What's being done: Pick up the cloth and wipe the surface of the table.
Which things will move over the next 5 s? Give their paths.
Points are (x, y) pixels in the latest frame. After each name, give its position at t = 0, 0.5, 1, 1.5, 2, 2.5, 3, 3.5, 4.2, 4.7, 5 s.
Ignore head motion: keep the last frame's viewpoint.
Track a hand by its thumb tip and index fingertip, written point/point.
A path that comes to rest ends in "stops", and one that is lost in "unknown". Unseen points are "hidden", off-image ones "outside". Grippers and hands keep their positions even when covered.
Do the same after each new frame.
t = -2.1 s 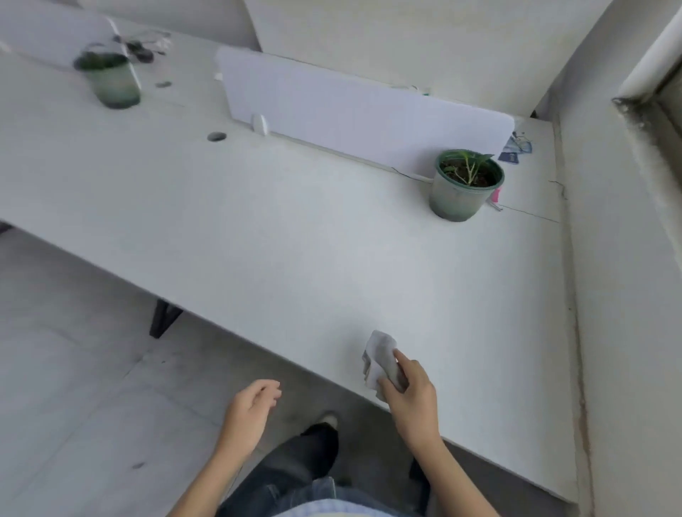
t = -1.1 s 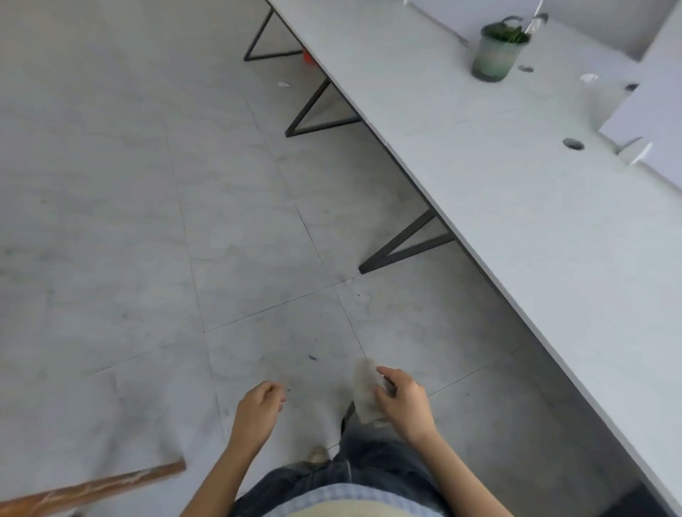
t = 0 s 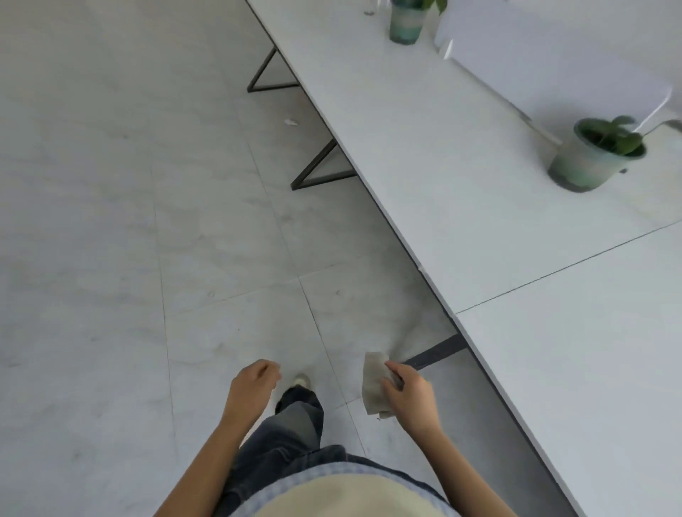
grey cleaning cloth: (377, 384) (357, 302) (426, 192) (545, 208) (555, 218) (596, 210) (513, 158) (513, 170) (506, 186) (489, 212) (469, 213)
left hand: (275, 365)/(285, 374) (295, 261)/(298, 267) (356, 185)/(359, 193) (424, 147)/(420, 161) (453, 176)/(454, 170) (452, 176)/(455, 165) (453, 174)/(456, 163) (453, 175)/(456, 164) (453, 173)/(451, 174) (455, 172)/(457, 165) (455, 175)/(461, 161)
right hand: (386, 378)/(385, 359) (366, 297)/(366, 299) (436, 195)/(432, 190) (545, 207)/(566, 210) (537, 210)/(559, 219) (577, 196)/(591, 206) (498, 154)/(506, 154) (497, 171)/(506, 167) (488, 185)/(501, 184) (478, 206)/(475, 218) (458, 217)/(472, 213)

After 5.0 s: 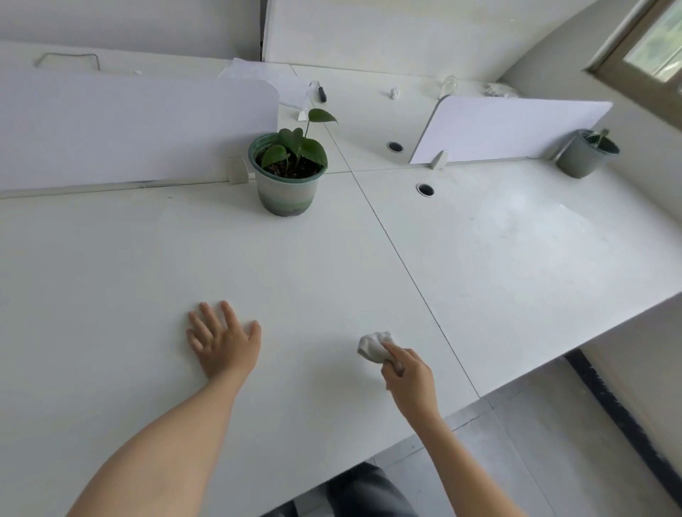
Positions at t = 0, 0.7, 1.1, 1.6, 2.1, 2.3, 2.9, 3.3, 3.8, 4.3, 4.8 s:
grey cleaning cloth: (379, 350) (421, 391) (400, 513) outside outside outside hidden hidden hidden outside outside
left hand: (252, 325)/(220, 304) (292, 499)/(279, 483) outside outside unknown
right hand: (389, 367)/(376, 344) (432, 401)/(417, 379) outside/(391, 502) outside outside outside unknown

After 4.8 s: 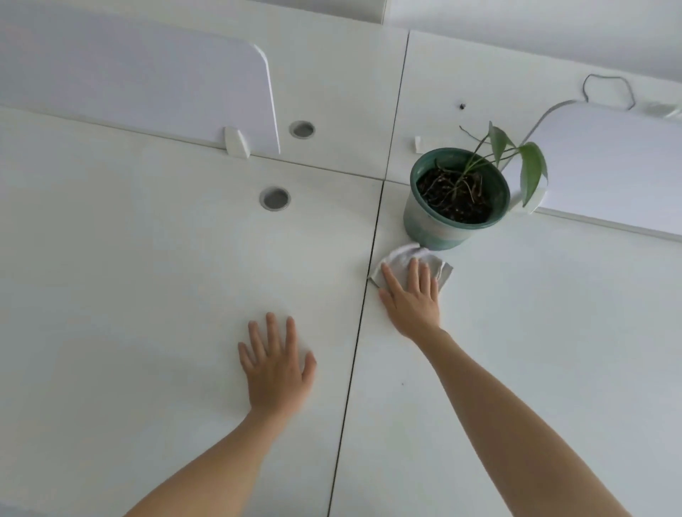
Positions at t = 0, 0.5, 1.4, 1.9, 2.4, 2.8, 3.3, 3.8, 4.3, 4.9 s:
grey cleaning cloth: (410, 273) (512, 319) (382, 265) (481, 322) (470, 407) (432, 418) (397, 440) outside outside outside
left hand: (311, 365)/(293, 346) (308, 356)/(289, 328) (306, 357)/(285, 325) (308, 357)/(287, 336) (310, 354)/(289, 333) (306, 350)/(287, 316) (255, 407)/(252, 384) outside outside outside
right hand: (382, 286)/(387, 260) (468, 320)/(488, 313) (347, 290)/(360, 264) (436, 317)/(462, 313) (451, 418)/(456, 425) (399, 468)/(413, 421) (406, 448)/(403, 430) outside outside outside

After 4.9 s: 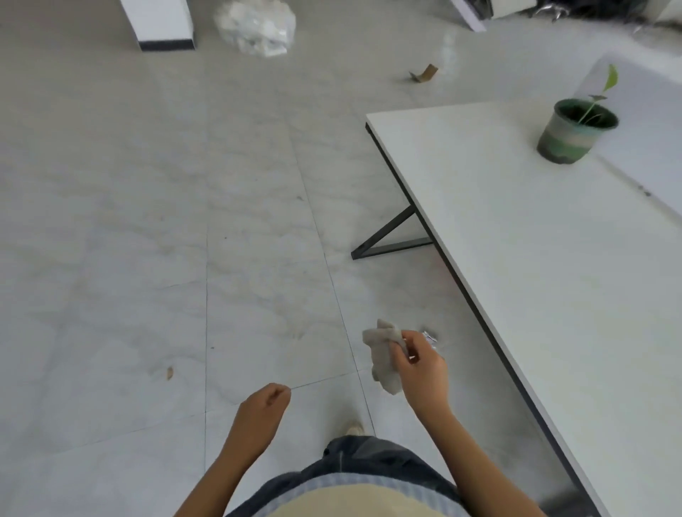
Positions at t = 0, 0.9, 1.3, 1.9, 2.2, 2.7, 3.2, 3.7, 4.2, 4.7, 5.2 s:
grey cleaning cloth: (385, 355) (381, 188) (487, 182) (549, 188) (528, 173) (513, 137) (515, 169) (486, 149) (505, 198) (453, 170) (436, 169)
left hand: (287, 389)/(294, 394) (331, 164)/(330, 170) (393, 149)/(388, 158) (448, 139)/(443, 140) (453, 142)/(446, 147) (452, 143)/(453, 137) (453, 142)/(455, 135) (453, 142)/(453, 138) (453, 142)/(450, 147) (454, 139)/(453, 142) (453, 141)/(455, 139)
right hand: (394, 343)/(391, 341) (390, 193)/(386, 178) (504, 177)/(505, 179) (532, 190)/(557, 189) (519, 174)/(544, 173) (505, 131)/(520, 131) (508, 161)/(521, 171) (478, 142)/(494, 150) (499, 193)/(517, 203) (451, 166)/(454, 174) (443, 166)/(444, 172)

